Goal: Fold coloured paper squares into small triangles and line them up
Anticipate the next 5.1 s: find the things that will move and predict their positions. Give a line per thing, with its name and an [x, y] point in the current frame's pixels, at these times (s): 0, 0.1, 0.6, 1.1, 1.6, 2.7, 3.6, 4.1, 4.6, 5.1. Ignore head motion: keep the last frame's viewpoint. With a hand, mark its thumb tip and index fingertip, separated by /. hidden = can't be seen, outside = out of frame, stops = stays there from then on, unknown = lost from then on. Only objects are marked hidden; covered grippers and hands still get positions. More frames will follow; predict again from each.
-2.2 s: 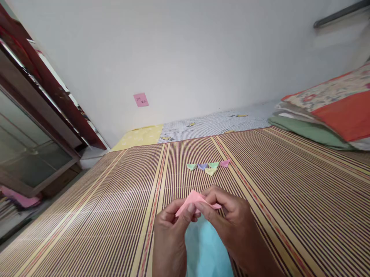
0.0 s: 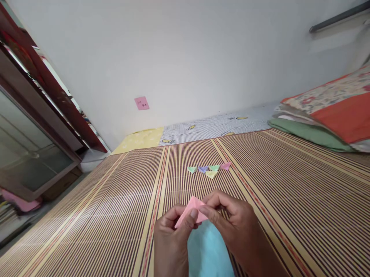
pink folded paper: [194, 208] [194, 207] [196, 208] [197, 209] [201, 213] [200, 211] [204, 215] [216, 211] [195, 207] [196, 206]
left hand: [198, 207]/[197, 220] [195, 206]/[196, 219] [201, 209]/[200, 221] [203, 209]/[202, 220] [201, 210]/[203, 222] [201, 210]/[203, 223] [211, 212]/[208, 221] [208, 210]/[212, 221] [204, 208]/[202, 205] [203, 206]/[202, 203]
right hand: [201, 203]/[207, 218] [202, 202]/[204, 213] [204, 203]/[206, 215] [204, 203]/[209, 216] [206, 205]/[208, 210] [206, 207]/[212, 211] [207, 202]/[210, 215] [215, 197]/[219, 208] [199, 209]/[207, 213] [211, 191]/[214, 210]

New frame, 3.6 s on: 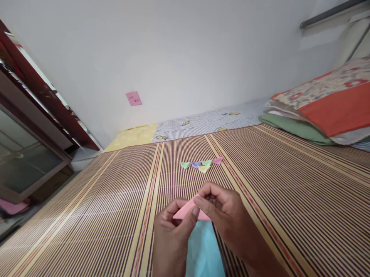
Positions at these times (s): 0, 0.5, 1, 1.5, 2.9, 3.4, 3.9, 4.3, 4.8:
pink folded paper: [193, 209] [205, 204] [185, 202] [186, 201] [181, 198] [171, 197] [195, 203] [199, 205] [193, 203]
left hand: [199, 205]/[197, 214] [196, 203]/[201, 214] [193, 202]/[191, 199] [192, 200]/[192, 197] [186, 199]/[181, 197] [176, 196]/[172, 196] [199, 202]/[199, 199] [195, 199]/[195, 208] [188, 198]/[186, 198]
right hand: [195, 196]/[199, 208] [204, 191]/[208, 201] [188, 203]/[196, 206] [200, 185]/[202, 203] [187, 207]/[195, 220] [189, 230]/[194, 236] [199, 188]/[203, 201] [196, 195]/[201, 204] [198, 199]/[197, 194]

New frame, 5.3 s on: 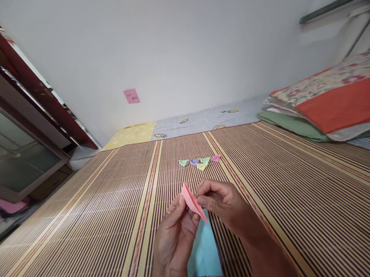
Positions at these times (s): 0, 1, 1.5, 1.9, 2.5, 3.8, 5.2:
pink folded paper: [193, 202] [184, 212] [180, 204] [187, 210] [197, 208] [197, 211] [207, 200]
left hand: [188, 197]/[185, 194] [183, 197]/[179, 197] [178, 194]/[182, 198] [191, 198]/[192, 215] [203, 200]/[203, 217] [195, 198]/[191, 204] [216, 209]/[215, 221]
right hand: [195, 199]/[198, 205] [190, 201]/[173, 199] [186, 195]/[185, 206] [190, 196]/[185, 197] [195, 198]/[196, 204] [196, 195]/[195, 202] [208, 180]/[211, 192]

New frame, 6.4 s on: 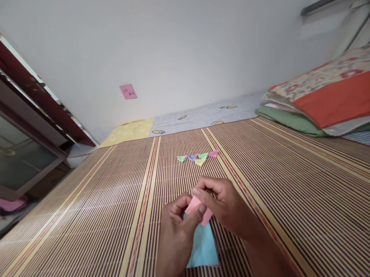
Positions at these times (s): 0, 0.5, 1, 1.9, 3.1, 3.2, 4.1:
pink folded paper: [199, 209] [200, 207] [201, 204] [198, 203] [194, 201] [195, 201] [193, 198]
left hand: [203, 203]/[202, 217] [203, 202]/[201, 216] [201, 203]/[202, 212] [192, 203]/[192, 202] [187, 196]/[193, 202] [187, 196]/[193, 205] [187, 195]/[189, 189]
right hand: [191, 190]/[199, 203] [195, 184]/[202, 199] [194, 186]/[200, 197] [190, 183]/[192, 194] [195, 192]/[195, 195] [194, 193]/[193, 195] [195, 191]/[196, 197]

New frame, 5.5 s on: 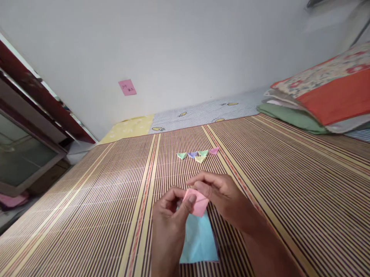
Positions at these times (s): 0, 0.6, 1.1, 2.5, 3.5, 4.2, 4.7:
pink folded paper: [197, 202] [196, 202] [197, 204] [187, 193] [183, 184] [190, 186] [184, 186]
left hand: [194, 194]/[194, 202] [193, 193]/[192, 199] [190, 193]/[190, 207] [180, 189]/[186, 195] [175, 188]/[175, 195] [184, 186]/[183, 185] [183, 187]/[182, 188]
right hand: [195, 185]/[190, 192] [193, 190]/[204, 203] [192, 186]/[203, 197] [191, 181]/[189, 188] [183, 193]/[186, 203] [189, 187]/[195, 199] [188, 186]/[187, 192]

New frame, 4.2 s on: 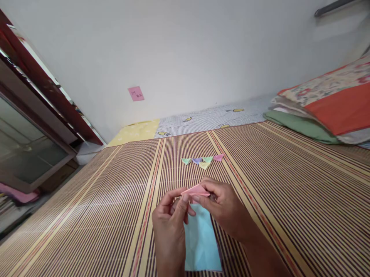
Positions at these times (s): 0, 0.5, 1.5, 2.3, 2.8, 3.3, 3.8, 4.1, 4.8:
pink folded paper: [195, 192] [190, 192] [185, 185] [187, 185] [191, 187] [193, 189] [194, 191] [194, 192] [191, 194]
left hand: [189, 192]/[188, 191] [189, 193]/[188, 193] [179, 194]/[179, 190] [181, 199]/[185, 190] [186, 197]/[186, 189] [184, 196]/[184, 189] [188, 195]/[188, 191] [188, 195]/[187, 192] [188, 193]/[190, 197]
right hand: [194, 193]/[201, 205] [193, 191]/[193, 197] [190, 190]/[190, 197] [193, 189]/[189, 193] [194, 189]/[194, 193] [192, 188]/[189, 184] [193, 187]/[190, 192] [191, 187]/[190, 192] [196, 184]/[192, 192]

